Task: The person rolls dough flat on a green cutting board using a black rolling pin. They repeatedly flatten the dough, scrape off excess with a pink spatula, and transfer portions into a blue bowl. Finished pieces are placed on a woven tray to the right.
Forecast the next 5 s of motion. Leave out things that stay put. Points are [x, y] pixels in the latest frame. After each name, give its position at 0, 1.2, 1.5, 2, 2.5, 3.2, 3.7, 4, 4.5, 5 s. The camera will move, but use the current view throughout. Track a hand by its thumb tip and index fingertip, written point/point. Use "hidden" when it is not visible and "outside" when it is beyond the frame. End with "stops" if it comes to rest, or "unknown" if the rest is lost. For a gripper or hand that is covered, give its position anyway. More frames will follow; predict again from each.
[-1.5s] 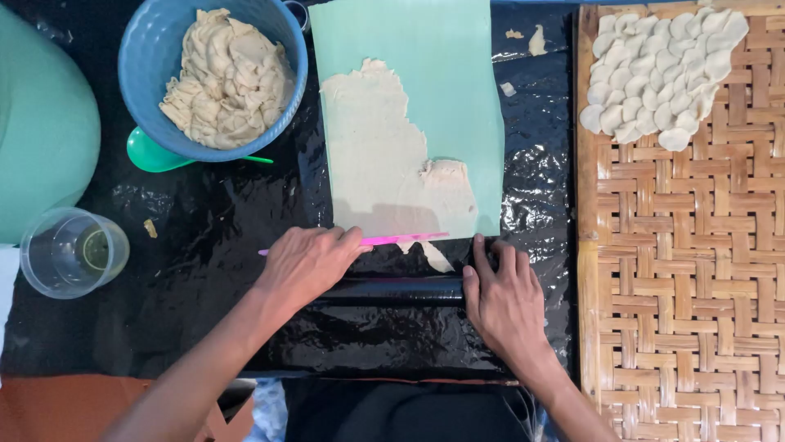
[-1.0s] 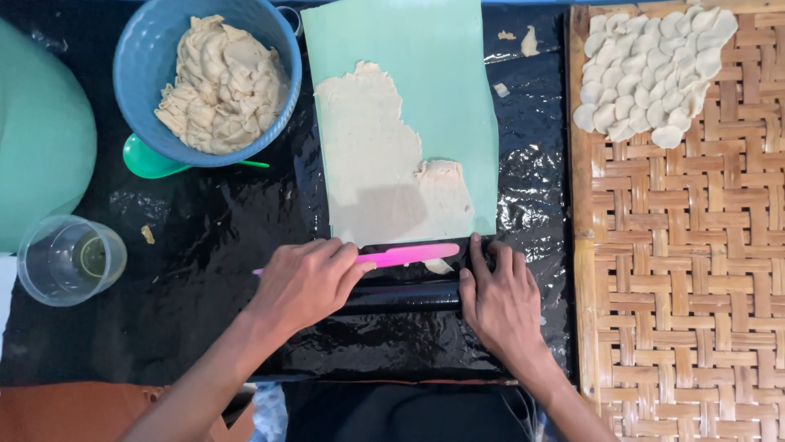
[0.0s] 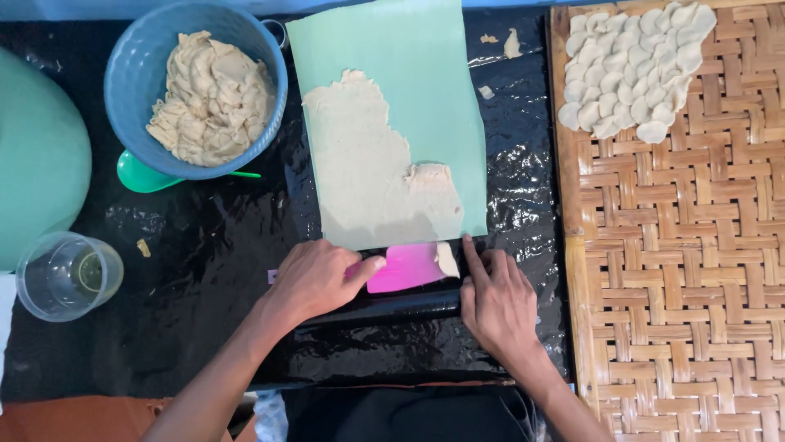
pink spatula: [370, 270] [269, 220] [263, 227] stops
black rolling pin: [405, 307] [404, 316] [410, 255] [421, 202] [422, 220] [420, 199] [405, 196] [402, 198] [404, 186] [403, 209]
green cutting board sheet: [390, 125] [390, 125] [390, 125] [390, 125] [390, 125] [399, 126] [398, 140] stops
left hand: [381, 264]/[345, 291] [267, 251]/[248, 221] [407, 293]/[397, 237] [415, 212]/[405, 161] [412, 257]/[403, 207] [390, 231]/[384, 187] [381, 222]/[381, 182] [369, 212]/[400, 181] [411, 161]/[400, 118] [397, 225]/[397, 183]
right hand: [471, 280]/[468, 236] [460, 327]/[472, 285] [477, 280]/[499, 236] [490, 196]/[499, 149] [493, 241]/[514, 195] [501, 235]/[497, 216] [521, 249]/[521, 240] [473, 206]/[479, 168] [469, 151]/[475, 115] [462, 199]/[487, 152]

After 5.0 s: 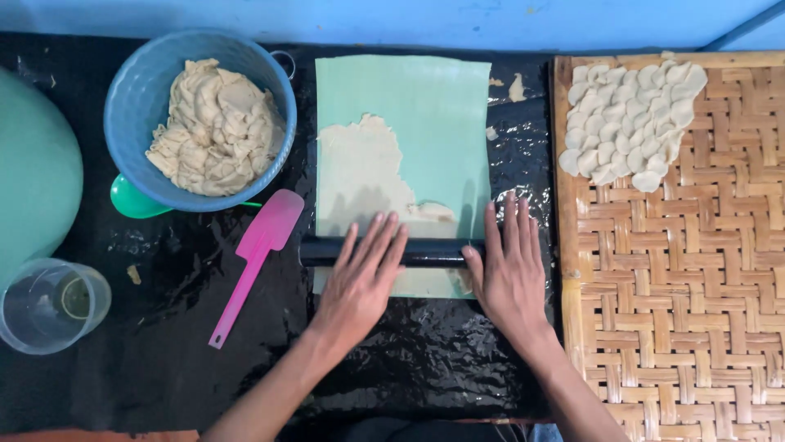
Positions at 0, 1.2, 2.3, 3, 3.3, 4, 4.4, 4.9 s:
black rolling pin: [406, 253] [408, 251] [415, 212] [413, 200] [409, 184] [405, 232] [410, 204] [404, 224]
left hand: [400, 269]/[402, 227] [405, 271]/[407, 227] [420, 209]/[401, 154] [423, 162]/[402, 115] [414, 123]/[391, 82] [401, 254]/[397, 220] [418, 184]/[395, 137] [414, 230]/[391, 180]
right hand: [467, 247]/[493, 203] [464, 253]/[484, 215] [467, 206]/[487, 162] [477, 166]/[494, 131] [493, 110]/[521, 78] [455, 246]/[471, 213] [459, 183]/[474, 141] [454, 238]/[469, 192]

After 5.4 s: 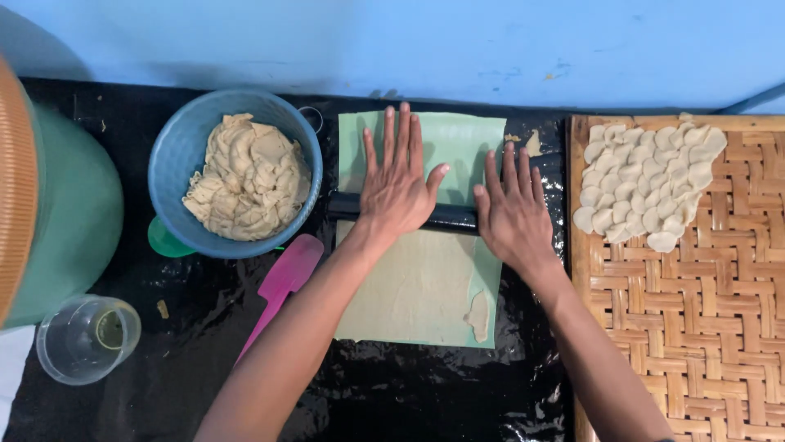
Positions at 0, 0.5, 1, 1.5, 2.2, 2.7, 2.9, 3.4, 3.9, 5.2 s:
black rolling pin: [432, 216] [437, 192] [436, 260] [438, 305] [443, 296] [443, 327] [444, 342] [443, 363] [443, 363] [445, 348]
left hand: [445, 166]/[410, 115] [442, 171]/[432, 155] [430, 271]/[444, 239] [447, 313]/[441, 265] [454, 298]/[429, 246] [415, 356]/[428, 314] [425, 355]/[426, 330] [418, 378]/[430, 353] [422, 380]/[432, 356] [431, 366]/[438, 336]
right hand: [479, 188]/[494, 151] [508, 127]/[526, 117] [516, 231]/[517, 225] [502, 301]/[520, 261] [511, 290]/[541, 251] [514, 358]/[537, 321] [518, 377]/[531, 346] [506, 343]/[509, 328] [496, 326]/[499, 316] [523, 305]/[522, 285]

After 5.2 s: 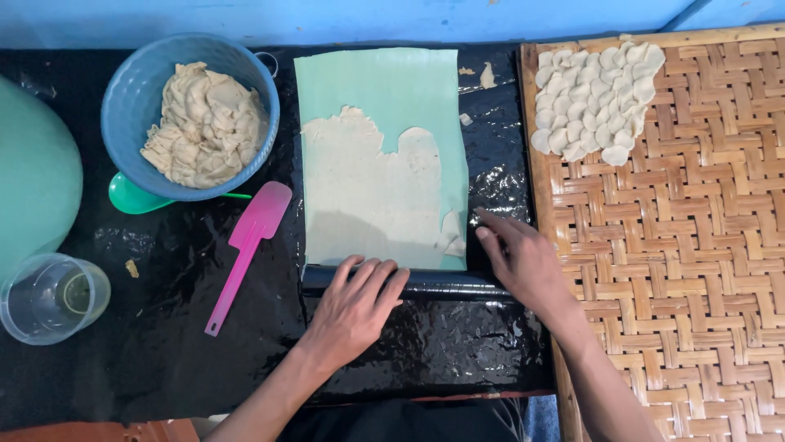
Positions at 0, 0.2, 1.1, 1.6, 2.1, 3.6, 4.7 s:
black rolling pin: [411, 281] [408, 261] [406, 262] [407, 290] [408, 236] [406, 262] [400, 184]
left hand: [398, 300]/[403, 271] [398, 282]/[397, 250] [404, 287]/[386, 237] [384, 302]/[394, 274] [410, 233]/[389, 189] [398, 283]/[398, 251] [255, 260]/[222, 250]
right hand: [483, 233]/[482, 215] [476, 243]/[479, 222] [473, 262]/[498, 221] [494, 298]/[498, 268] [478, 203]/[495, 175] [493, 270]/[503, 243] [472, 124]/[481, 108]

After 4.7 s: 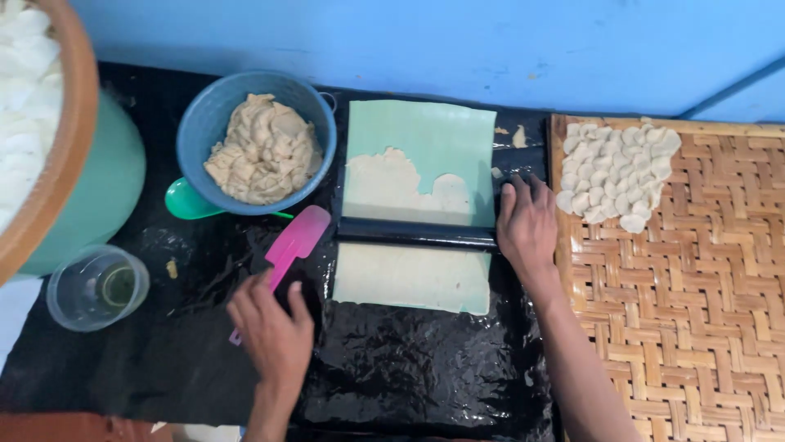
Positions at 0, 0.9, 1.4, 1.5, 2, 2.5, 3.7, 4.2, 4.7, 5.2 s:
pink spatula: [283, 264] [232, 175] [280, 146] [286, 144] [267, 142] [266, 154] [425, 271] [429, 272] [411, 262] [279, 281]
black rolling pin: [429, 235] [449, 232] [449, 232] [449, 232] [449, 232] [449, 232] [438, 211] stops
left hand: [294, 286]/[267, 272] [206, 212]/[215, 174] [246, 149]/[245, 154] [254, 148]/[253, 154] [261, 167]/[264, 145] [264, 164]/[262, 147] [403, 290]/[439, 255] [411, 283]/[439, 256] [400, 281]/[416, 251] [303, 297]/[282, 266]
right hand: [508, 189]/[516, 177] [409, 195]/[407, 184] [308, 176]/[318, 157] [310, 175]/[320, 151] [311, 179]/[326, 158] [312, 178]/[338, 152] [510, 188]/[521, 159] [509, 191]/[517, 165] [509, 191]/[518, 165] [506, 201]/[520, 198]

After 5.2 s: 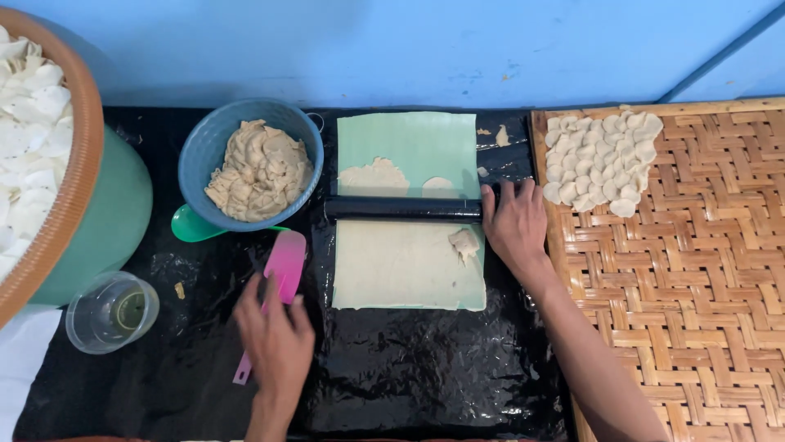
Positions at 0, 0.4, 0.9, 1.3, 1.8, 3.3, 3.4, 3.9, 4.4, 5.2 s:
black rolling pin: [418, 210] [425, 203] [424, 237] [424, 264] [420, 281] [417, 278] [417, 272] [420, 305] [416, 272] [422, 328]
left hand: [296, 300]/[273, 272] [416, 214]/[430, 187] [417, 247]/[441, 212] [395, 300]/[440, 262] [418, 298]/[422, 265] [441, 266]/[422, 227] [438, 241]/[423, 205] [432, 320]/[432, 277] [442, 245]/[420, 208] [425, 365]/[430, 320]
right hand: [485, 190]/[500, 186] [498, 201]/[510, 197] [500, 223]/[515, 199] [501, 286]/[524, 248] [502, 205]/[509, 199] [482, 257]/[493, 224] [482, 236]/[493, 206] [488, 306]/[514, 268] [489, 235]/[505, 209] [493, 356]/[512, 317]

